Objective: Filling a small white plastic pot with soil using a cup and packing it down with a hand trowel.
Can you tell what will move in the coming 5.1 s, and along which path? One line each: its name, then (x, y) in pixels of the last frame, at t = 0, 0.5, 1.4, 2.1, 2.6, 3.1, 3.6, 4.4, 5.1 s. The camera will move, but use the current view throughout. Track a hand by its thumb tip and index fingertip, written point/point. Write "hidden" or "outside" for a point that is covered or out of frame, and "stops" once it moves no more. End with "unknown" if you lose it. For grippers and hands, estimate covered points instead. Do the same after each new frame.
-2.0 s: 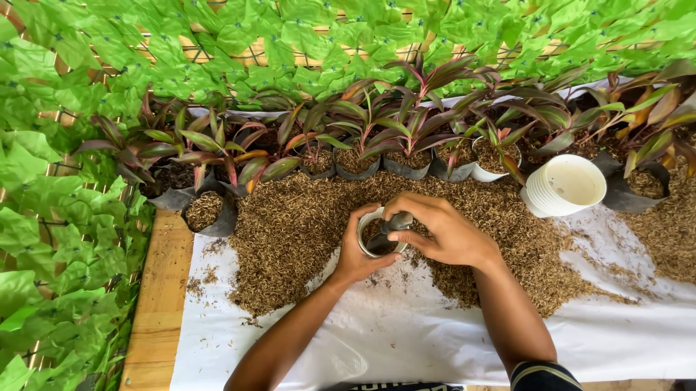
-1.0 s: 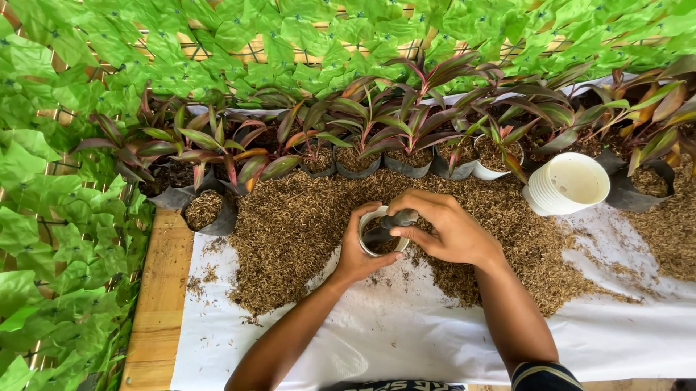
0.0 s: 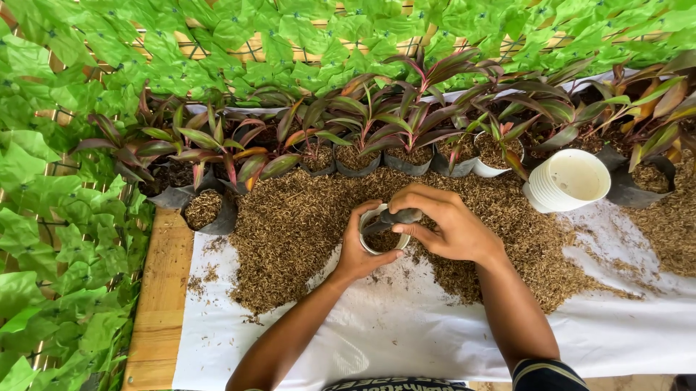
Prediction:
small black hand trowel: (393, 219) (393, 219) (397, 215) (398, 217) (401, 217) (390, 227) (398, 217) (408, 207) (401, 214)
right hand: (398, 227)/(385, 218) (398, 226)/(384, 218) (401, 226)/(387, 218) (403, 226)/(389, 219) (403, 227)/(389, 222) (382, 237)/(386, 230) (383, 236)/(392, 220) (386, 218)/(402, 203) (390, 215)/(401, 202)

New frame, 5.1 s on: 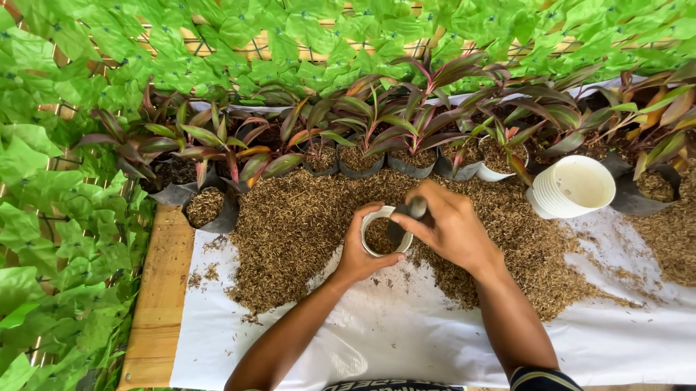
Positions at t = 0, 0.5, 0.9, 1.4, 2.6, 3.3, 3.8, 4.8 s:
right hand: (394, 219)/(406, 206) (405, 231)/(396, 226) (407, 232)/(397, 221) (410, 230)/(397, 216) (403, 241)/(393, 227) stops

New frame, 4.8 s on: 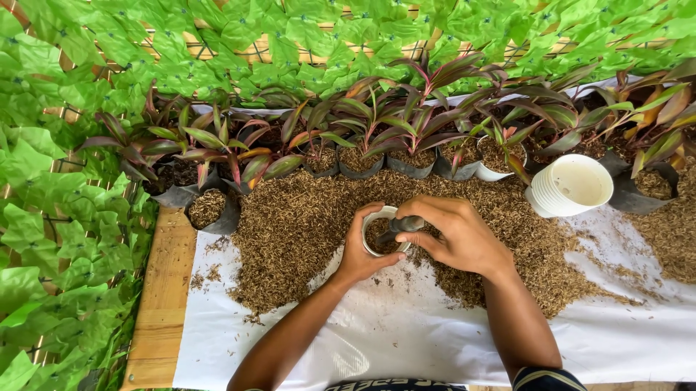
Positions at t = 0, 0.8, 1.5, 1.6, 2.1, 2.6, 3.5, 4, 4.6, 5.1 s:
small black hand trowel: (398, 227) (397, 227) (395, 222) (396, 220) (399, 219) (400, 219) (415, 211) (452, 184) (456, 203) (450, 199)
right hand: (400, 237)/(392, 222) (399, 237)/(393, 220) (400, 232)/(389, 216) (401, 231)/(392, 215) (404, 231)/(391, 218) (406, 228)/(390, 217) (420, 224)/(415, 212) (447, 185)/(463, 171) (479, 221)/(477, 212) (473, 213)/(473, 203)

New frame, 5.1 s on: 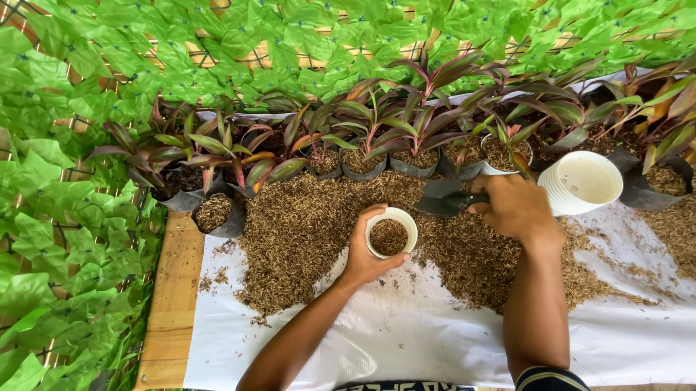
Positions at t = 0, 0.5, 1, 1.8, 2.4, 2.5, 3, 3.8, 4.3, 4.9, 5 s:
small black hand trowel: (454, 199) (447, 199) (443, 199) (430, 208) (409, 216) (408, 217) (405, 222) (399, 223) (408, 220) (403, 227) (404, 225)
right hand: (477, 212)/(476, 202) (484, 206)/(475, 193) (464, 210)/(463, 200) (453, 214)/(452, 200) (416, 225)/(401, 214) (414, 226)/(400, 217) (413, 228)/(400, 224) (413, 228)/(397, 224) (414, 227)/(399, 222) (411, 235)/(396, 232) (413, 232)/(396, 227)

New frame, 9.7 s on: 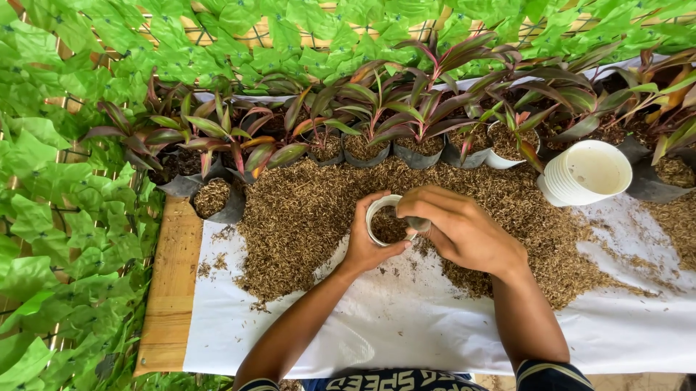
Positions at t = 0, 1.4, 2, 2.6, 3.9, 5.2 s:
small black hand trowel: (413, 223) (408, 206) (406, 209) (416, 205) (406, 212) (409, 202)
right hand: (420, 226)/(397, 226) (396, 218)/(396, 202) (408, 215)/(399, 198) (421, 213)/(418, 198) (409, 219)/(401, 206) (419, 207)/(407, 195)

